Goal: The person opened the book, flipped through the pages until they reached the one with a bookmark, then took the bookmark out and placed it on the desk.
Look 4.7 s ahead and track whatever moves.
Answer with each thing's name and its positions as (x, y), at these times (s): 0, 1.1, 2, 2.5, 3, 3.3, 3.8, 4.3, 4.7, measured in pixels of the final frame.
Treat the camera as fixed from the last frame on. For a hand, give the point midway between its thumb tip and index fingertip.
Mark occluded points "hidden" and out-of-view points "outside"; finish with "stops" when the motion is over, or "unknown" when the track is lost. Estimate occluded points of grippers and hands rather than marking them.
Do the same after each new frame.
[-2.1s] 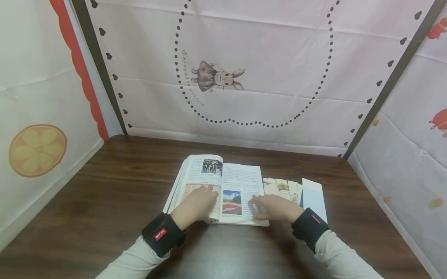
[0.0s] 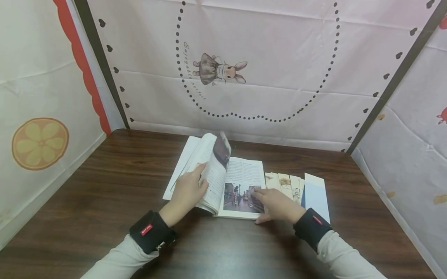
left hand: (198, 172) (209, 199) (218, 205) (211, 192) (192, 176) (188, 171) (206, 203) (211, 204) (213, 204)
right hand: (243, 207) (244, 204) (240, 183) (243, 179) (242, 207) (243, 206) (243, 205) (244, 207) (245, 195)

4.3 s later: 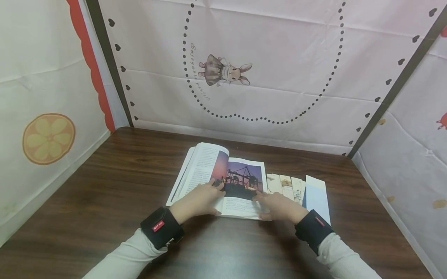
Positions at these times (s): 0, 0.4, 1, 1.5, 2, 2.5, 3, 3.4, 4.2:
left hand: (214, 203) (216, 203) (223, 203) (217, 199) (213, 184) (191, 171) (218, 195) stops
right hand: (246, 207) (248, 195) (235, 185) (249, 190) (248, 209) (248, 210) (251, 204) (252, 197) (236, 176)

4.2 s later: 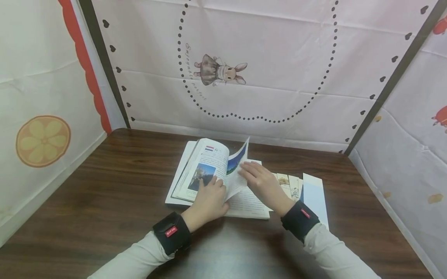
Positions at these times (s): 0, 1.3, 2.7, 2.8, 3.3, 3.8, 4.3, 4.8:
red bookmark with patterned ends: hidden hidden (237, 188) (237, 188) (237, 188) (237, 188) (231, 182) (234, 184)
left hand: (217, 195) (211, 195) (219, 198) (219, 194) (197, 166) (206, 194) (203, 195) (202, 194)
right hand: (233, 175) (245, 203) (242, 179) (245, 176) (243, 197) (242, 202) (229, 191) (235, 192)

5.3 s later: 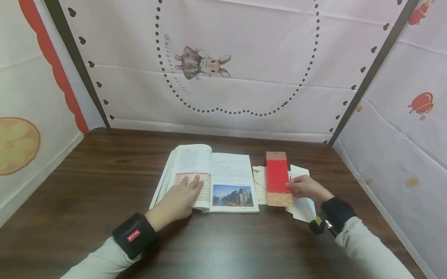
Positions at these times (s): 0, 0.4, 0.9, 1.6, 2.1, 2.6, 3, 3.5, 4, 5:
red bookmark with patterned ends: (278, 179) (307, 191) stops
left hand: (188, 192) (189, 192) (189, 192) (196, 196) (205, 195) (201, 193) (199, 184) (186, 168) (199, 186) (212, 197)
right hand: (275, 188) (304, 200) (291, 193) (232, 204) (227, 190) (212, 178) (225, 182) (233, 201) (233, 200) (225, 177)

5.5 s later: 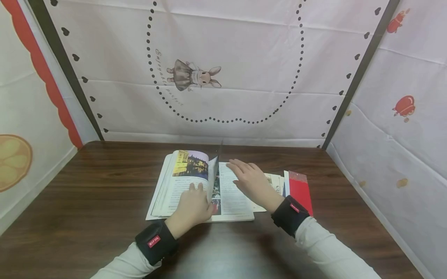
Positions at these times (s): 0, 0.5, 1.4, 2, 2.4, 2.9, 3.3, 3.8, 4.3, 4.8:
left hand: (201, 197) (191, 190) (195, 204) (201, 208) (201, 210) (196, 200) (185, 179) (179, 184) (188, 203) (198, 209)
right hand: (222, 177) (228, 206) (229, 204) (230, 198) (217, 186) (222, 185) (225, 209) stops

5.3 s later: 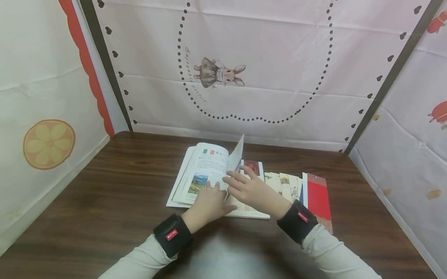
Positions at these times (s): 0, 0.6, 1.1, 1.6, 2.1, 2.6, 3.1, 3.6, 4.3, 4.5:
left hand: (222, 198) (205, 182) (191, 171) (208, 192) (207, 194) (221, 204) (218, 198) (207, 185) unknown
right hand: (225, 188) (236, 190) (242, 203) (242, 204) (246, 206) (236, 188) (227, 186) (240, 196) (239, 201) (234, 191)

